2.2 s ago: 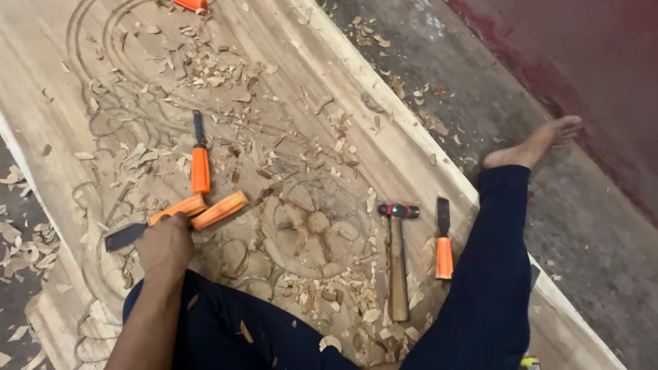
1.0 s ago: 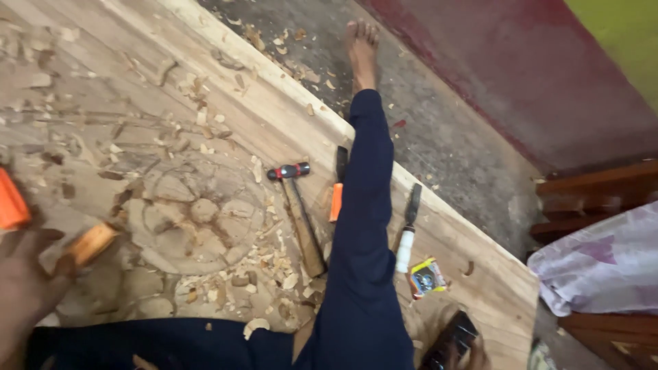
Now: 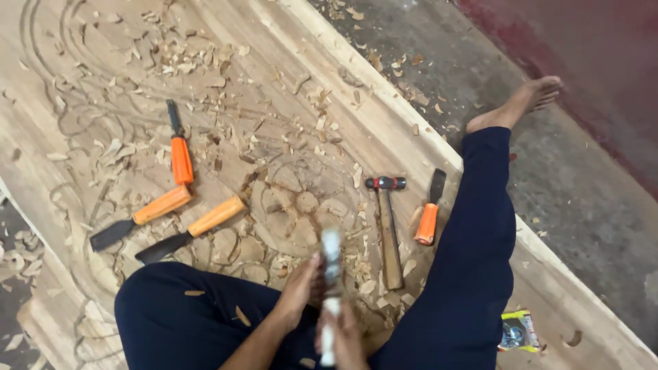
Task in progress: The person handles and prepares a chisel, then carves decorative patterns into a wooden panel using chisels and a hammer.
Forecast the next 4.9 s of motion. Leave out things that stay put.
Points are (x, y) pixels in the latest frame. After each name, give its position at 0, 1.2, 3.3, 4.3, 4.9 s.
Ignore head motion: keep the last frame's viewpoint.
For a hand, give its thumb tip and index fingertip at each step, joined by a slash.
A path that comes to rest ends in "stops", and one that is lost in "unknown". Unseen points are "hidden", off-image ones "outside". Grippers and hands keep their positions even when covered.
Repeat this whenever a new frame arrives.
white-handled chisel: (330, 298) (318, 303) (321, 302) (327, 307) (311, 254)
left hand: (318, 257)/(332, 263) (315, 264)/(319, 270) (316, 267)/(319, 278) (323, 265)/(324, 280) (302, 223)/(308, 231)
right hand: (328, 308)/(332, 298) (320, 316)/(318, 300) (326, 334)/(319, 315) (331, 326)/(326, 312) (317, 280)/(315, 254)

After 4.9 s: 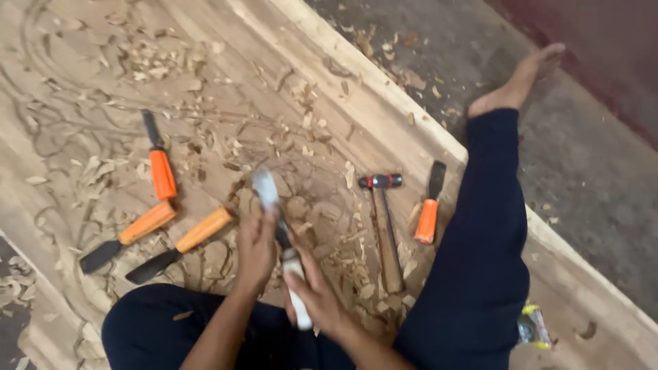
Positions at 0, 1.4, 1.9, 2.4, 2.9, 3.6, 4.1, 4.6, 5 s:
white-handled chisel: (285, 250) (316, 302) (321, 291) (327, 302) (326, 293) (332, 290) (311, 272) (329, 282) (333, 287)
left hand: (273, 216)/(282, 223) (313, 265)/(313, 271) (311, 255)/(311, 259) (321, 269)/(317, 276) (317, 261)/(319, 263) (322, 258)/(320, 263) (298, 239)/(300, 242) (315, 249)/(315, 254) (321, 252)/(319, 259)
right hand: (291, 279)/(291, 248) (325, 321)/(319, 299) (329, 305)/(321, 283) (342, 321)/(331, 299) (338, 308)/(325, 288) (347, 304)/(331, 284) (324, 284)/(315, 263) (342, 290)/(328, 273) (343, 295)/(328, 279)

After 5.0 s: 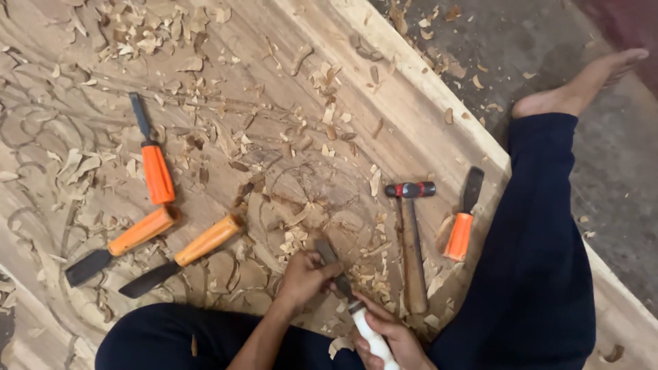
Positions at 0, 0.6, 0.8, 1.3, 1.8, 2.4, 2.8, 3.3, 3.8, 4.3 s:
white-handled chisel: (354, 304) (422, 283) (403, 284) (400, 286) (411, 265) (415, 255) (412, 252) (410, 254) (428, 267) (423, 259)
left hand: (342, 264)/(339, 270) (324, 261)/(324, 229) (338, 276)/(342, 253) (350, 281)/(354, 272) (368, 256)/(376, 261) (366, 246)/(377, 253) (364, 247)/(373, 252) (359, 248)/(370, 252) (380, 251)/(392, 252) (336, 269)/(337, 264)
right hand: (366, 316)/(348, 293) (427, 304)/(429, 266) (399, 324)/(398, 289) (417, 322)/(414, 288) (440, 281)/(423, 257) (498, 210)/(458, 218) (502, 210)/(456, 229) (550, 211)/(488, 227) (464, 302)/(445, 261) (448, 293)/(438, 256)

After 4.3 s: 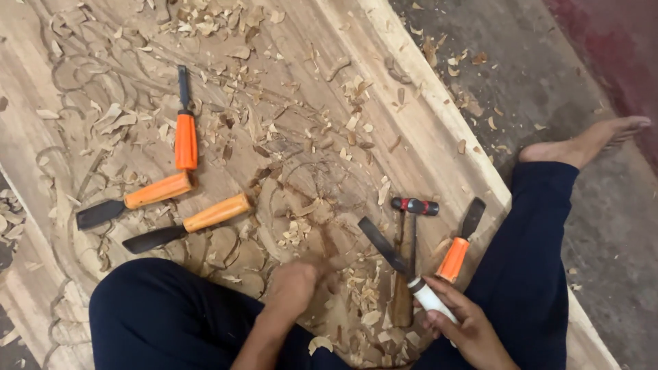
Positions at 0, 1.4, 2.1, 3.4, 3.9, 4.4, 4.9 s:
white-handled chisel: (410, 280) (392, 277) (385, 307) (374, 313) (378, 315) (352, 281) (370, 305)
left hand: (328, 272)/(329, 268) (351, 265)/(362, 272) (345, 280)/(356, 290) (359, 284)/(369, 295) (360, 283)/(371, 294) (344, 256)/(352, 267) (352, 278)/(360, 290)
right hand: (430, 314)/(424, 279) (415, 279)/(400, 261) (409, 337)/(394, 301) (390, 352)/(391, 324) (392, 347)/(391, 320) (365, 318)/(368, 288) (385, 347)/(383, 317)

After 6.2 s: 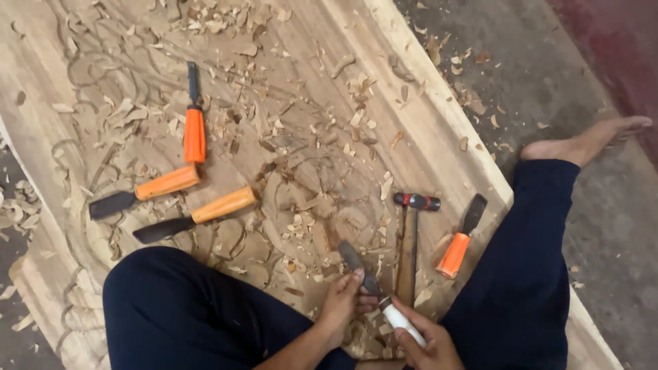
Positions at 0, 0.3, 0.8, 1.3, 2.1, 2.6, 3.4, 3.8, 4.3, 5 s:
white-handled chisel: (381, 299) (384, 295) (363, 273) (389, 290) (385, 290) (362, 301) (378, 291) (359, 286) (359, 292) (360, 262)
left hand: (359, 271)/(367, 283) (360, 268)/(369, 281) (352, 251)/(362, 261) (362, 264)/(371, 275) (358, 265)/(369, 274) (343, 260)/(357, 269) (357, 267)/(366, 279) (348, 263)/(357, 272) (348, 264)/(358, 275) (344, 233)/(350, 241)
right hand: (398, 334)/(394, 305) (398, 330)/(394, 302) (374, 310)/(378, 282) (406, 326)/(401, 296) (398, 319)/(394, 291) (364, 328)/(370, 304) (387, 323)/(387, 295) (367, 328)/(369, 299) (365, 330)/(371, 304) (362, 297)/(373, 271)

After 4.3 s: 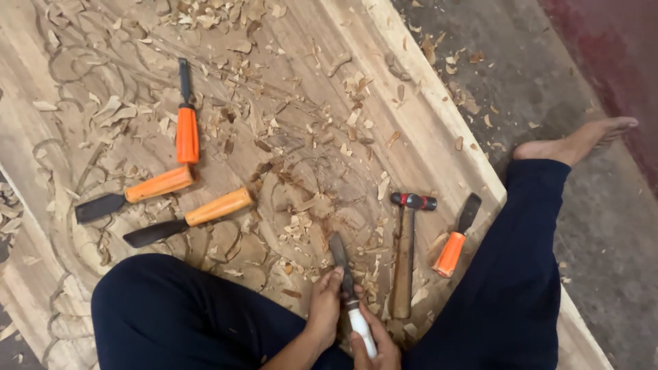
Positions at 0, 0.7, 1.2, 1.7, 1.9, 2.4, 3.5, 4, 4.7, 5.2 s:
white-handled chisel: (351, 298) (351, 267) (358, 293) (345, 295) (343, 289) (353, 303) (353, 286) (348, 305) (347, 299) (343, 280)
left hand: (339, 270)/(349, 281) (335, 238)/(341, 246) (336, 266)/(337, 264) (337, 270)/(350, 281) (336, 265)/(347, 274) (348, 280)/(356, 290) (343, 260)/(354, 269) (337, 280)/(351, 292) (338, 274)/(348, 285) (331, 253)/(341, 264)
right hand: (356, 336)/(362, 309) (354, 303)/(365, 276) (362, 333)/(372, 302) (347, 331)/(354, 298) (344, 322)/(352, 290) (360, 343)/(368, 313) (358, 322)/(366, 290) (351, 338)/(358, 305) (348, 337)/(356, 303) (341, 309)/(350, 275)

